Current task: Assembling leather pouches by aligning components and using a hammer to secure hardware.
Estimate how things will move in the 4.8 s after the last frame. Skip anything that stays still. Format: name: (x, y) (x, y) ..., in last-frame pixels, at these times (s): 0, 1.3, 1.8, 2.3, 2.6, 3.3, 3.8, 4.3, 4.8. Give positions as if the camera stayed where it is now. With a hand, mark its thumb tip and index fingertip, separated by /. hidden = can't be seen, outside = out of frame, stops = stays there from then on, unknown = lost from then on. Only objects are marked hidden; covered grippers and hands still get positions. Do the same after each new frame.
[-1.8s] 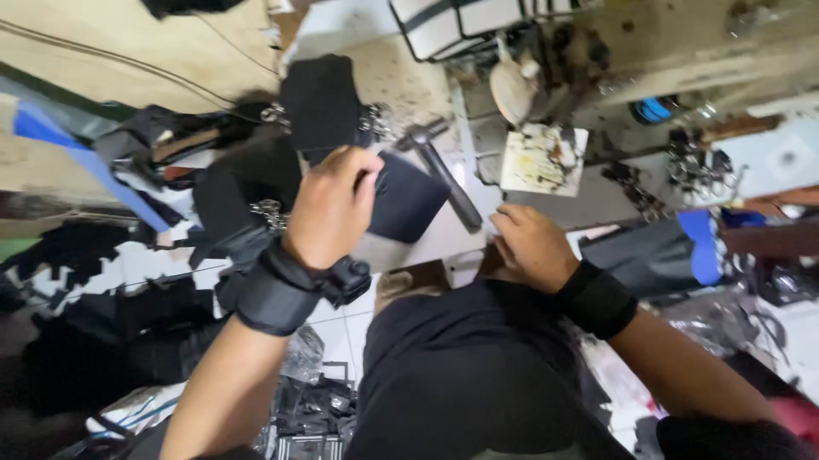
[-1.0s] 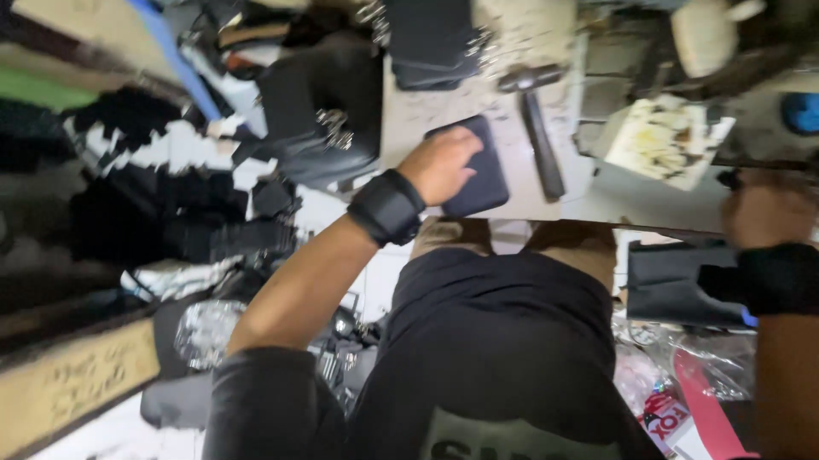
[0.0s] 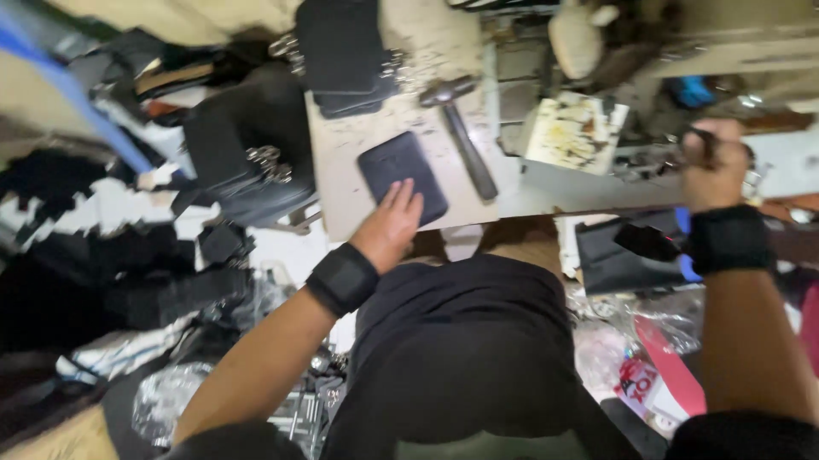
black leather pouch panel with white lining: (402, 176) (413, 179) (399, 192) (370, 184) (370, 184) (370, 184) (370, 185) (346, 156) (342, 152)
metal snap hook with black leather tab: hidden (681, 153) (691, 166) (511, 149) (466, 130) (458, 163) (435, 170) stops
metal snap hook with black leather tab: hidden (677, 167) (686, 182) (522, 183) (453, 182) (391, 129) stops
left hand: (401, 228)/(418, 196) (388, 209)/(402, 170) (364, 167)/(381, 146) (488, 213)/(487, 176) (443, 198)/(444, 192) (387, 161)/(371, 132) (395, 210)/(393, 181) (390, 186)/(392, 176) (390, 184)/(395, 175)
right hand: (692, 133)/(697, 131) (680, 112)/(669, 126) (686, 128)/(671, 130) (521, 137)/(501, 130) (483, 109)/(469, 102) (453, 168)/(455, 156) (435, 173)/(434, 166) stops

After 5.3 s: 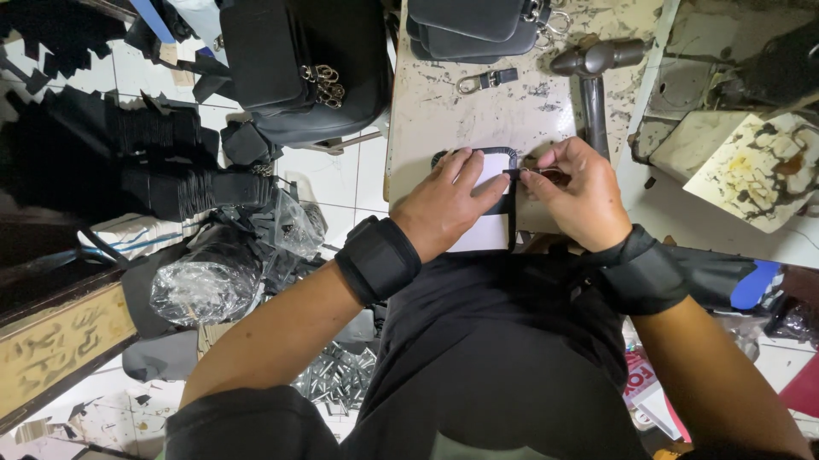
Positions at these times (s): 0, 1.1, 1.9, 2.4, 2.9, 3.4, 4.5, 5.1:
black leather pouch panel with white lining: (481, 201) (483, 201) (482, 208) (482, 215) (485, 230) (490, 249) (481, 224) (473, 213)
metal snap hook with black leather tab: (530, 169) (534, 173) (536, 171) (537, 172) (533, 176) (533, 179) (527, 204) (523, 201)
left hand: (475, 193)/(503, 176) (476, 188)/(494, 177) (475, 188)/(501, 175) (474, 193)/(513, 175) (474, 200)/(497, 176) (473, 205)/(477, 158) (487, 229)/(499, 215) (479, 223)/(503, 208)
right hand: (527, 174)/(540, 163) (530, 173)/(549, 163) (530, 173)/(553, 163) (529, 173)/(549, 160) (553, 188)/(559, 174) (563, 194)/(556, 185) (531, 229)/(531, 207) (533, 215)/(531, 205)

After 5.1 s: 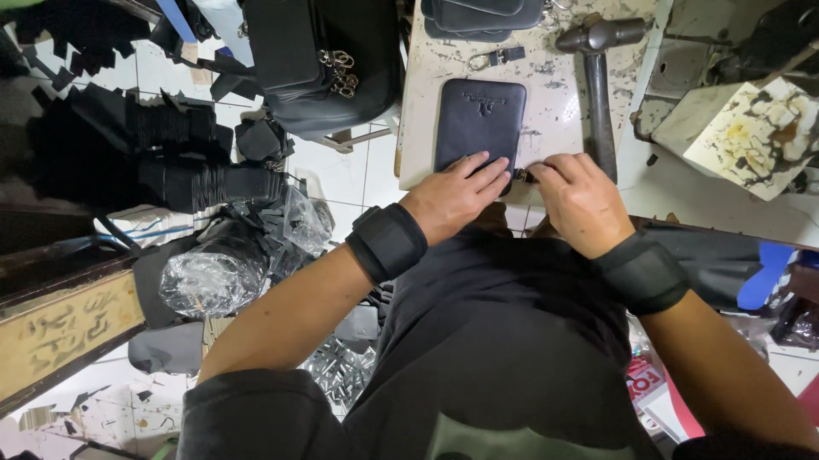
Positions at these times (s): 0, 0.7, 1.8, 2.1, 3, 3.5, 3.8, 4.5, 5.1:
black leather pouch panel with white lining: (480, 133) (479, 128) (481, 129) (480, 133) (480, 150) outside outside outside outside
ball-peen hammer: (599, 95) (610, 87) (543, 186) (545, 193) (582, 120) (572, 120) stops
metal snap hook with black leather tab: (527, 175) (534, 177) (534, 177) (534, 177) (534, 177) outside outside hidden hidden
left hand: (484, 187)/(507, 171) (486, 201)/(509, 175) (474, 179)/(473, 178) (468, 183)/(473, 178) (465, 170)/(440, 137) outside outside outside outside
right hand: (537, 180)/(535, 169) (606, 137)/(619, 103) (550, 212)/(570, 200) (555, 223)/(574, 209) (587, 166)/(607, 141) (579, 177)/(607, 141) (579, 178)/(609, 139) (593, 171)/(621, 130) (594, 172)/(617, 134)

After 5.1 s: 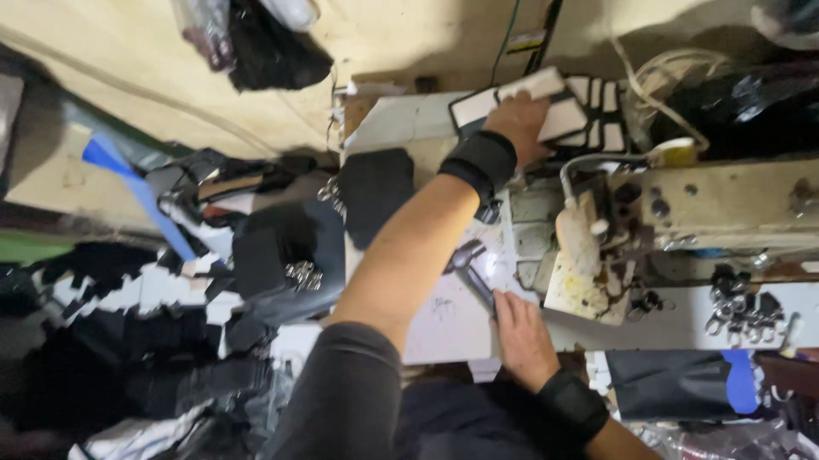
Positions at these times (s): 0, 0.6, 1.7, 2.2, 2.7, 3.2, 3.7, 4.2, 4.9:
black leather pouch panel with white lining: (545, 106) (384, 331) (381, 331) (389, 347) (403, 343) (404, 337) (400, 340) (398, 336) (399, 330)
metal snap hook with black leather tab: (399, 258) (399, 258) (415, 266) (430, 300) (439, 315) (432, 305) stops
left hand: (550, 151)/(542, 109) (387, 382)/(390, 334) (393, 365)/(395, 350) (398, 377)/(404, 366) (409, 362)/(411, 339) (419, 324)/(415, 316) (406, 331)/(408, 320) (401, 333)/(407, 318) (407, 343)/(412, 314)
right hand: (492, 319)/(498, 289) (451, 316)/(443, 288) (436, 287)/(434, 270) (439, 313)/(433, 298) (434, 323)/(434, 307) (424, 314)/(425, 302) (438, 305)/(443, 298) stops

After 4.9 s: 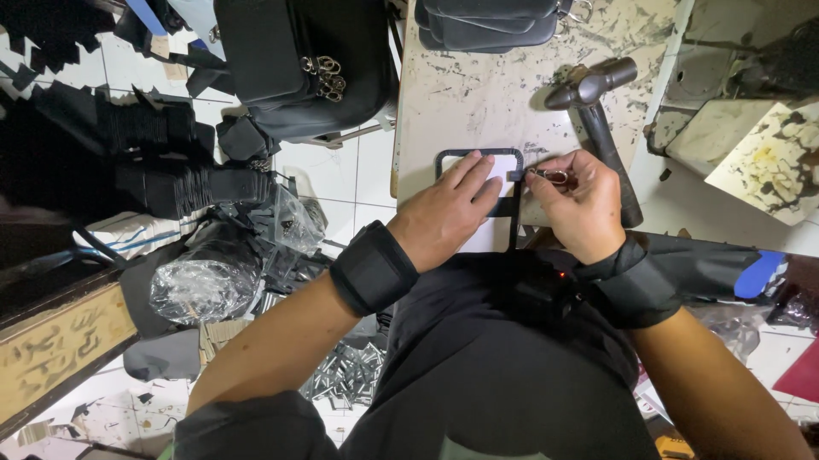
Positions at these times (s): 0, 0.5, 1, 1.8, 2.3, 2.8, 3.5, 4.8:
black leather pouch panel with white lining: (482, 202) (480, 201) (479, 202) (476, 202) (475, 202) (477, 202) (482, 245) (452, 163)
metal snap hook with black leather tab: (537, 175) (536, 175) (535, 175) (536, 173) (536, 173) (535, 176) (547, 211) (515, 192)
left hand: (483, 217)/(500, 183) (485, 216)/(502, 181) (486, 217)/(503, 182) (484, 219)/(508, 178) (487, 223)/(511, 175) (488, 194)/(507, 159) (490, 218)/(480, 207) (473, 227)/(489, 208)
right hand: (530, 173)/(540, 171) (528, 173)/(538, 170) (527, 172)/(536, 168) (530, 175)/(537, 166) (530, 174)/(538, 164) (529, 176)/(530, 163) (539, 216)/(543, 197) (531, 200)/(532, 185)

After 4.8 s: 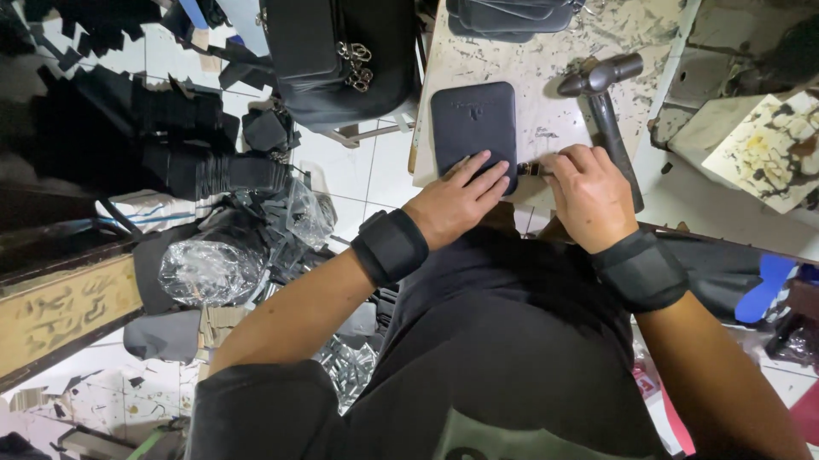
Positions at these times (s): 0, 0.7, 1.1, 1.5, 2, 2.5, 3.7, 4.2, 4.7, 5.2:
black leather pouch panel with white lining: (475, 135) (470, 130) (470, 137) (471, 140) (471, 140) (468, 140) (514, 133) outside outside outside
ball-peen hammer: (609, 128) (609, 128) (607, 119) (554, 184) (548, 192) (544, 196) (597, 138) (603, 141) (603, 147) (609, 152)
metal snap hook with black leather tab: (532, 169) (529, 166) (533, 169) (533, 169) (533, 169) (533, 169) (585, 134) (597, 6) hidden hidden
left hand: (490, 200)/(507, 181) (478, 185)/(502, 167) (488, 207)/(504, 183) (482, 194)/(494, 187) (478, 192)/(486, 180) (475, 193)/(481, 182) (512, 103)/(501, 78) (530, 13)/(515, 18) (663, 41)/(648, 1) outside
right hand: (547, 178)/(549, 162) (559, 164)/(551, 151) (607, 149)/(613, 116) (543, 200)/(561, 190) (536, 210)/(559, 204) (538, 215)/(561, 206) (591, 170)/(621, 142) (610, 172)/(629, 141) (610, 174)/(630, 141) (614, 180)/(629, 137)

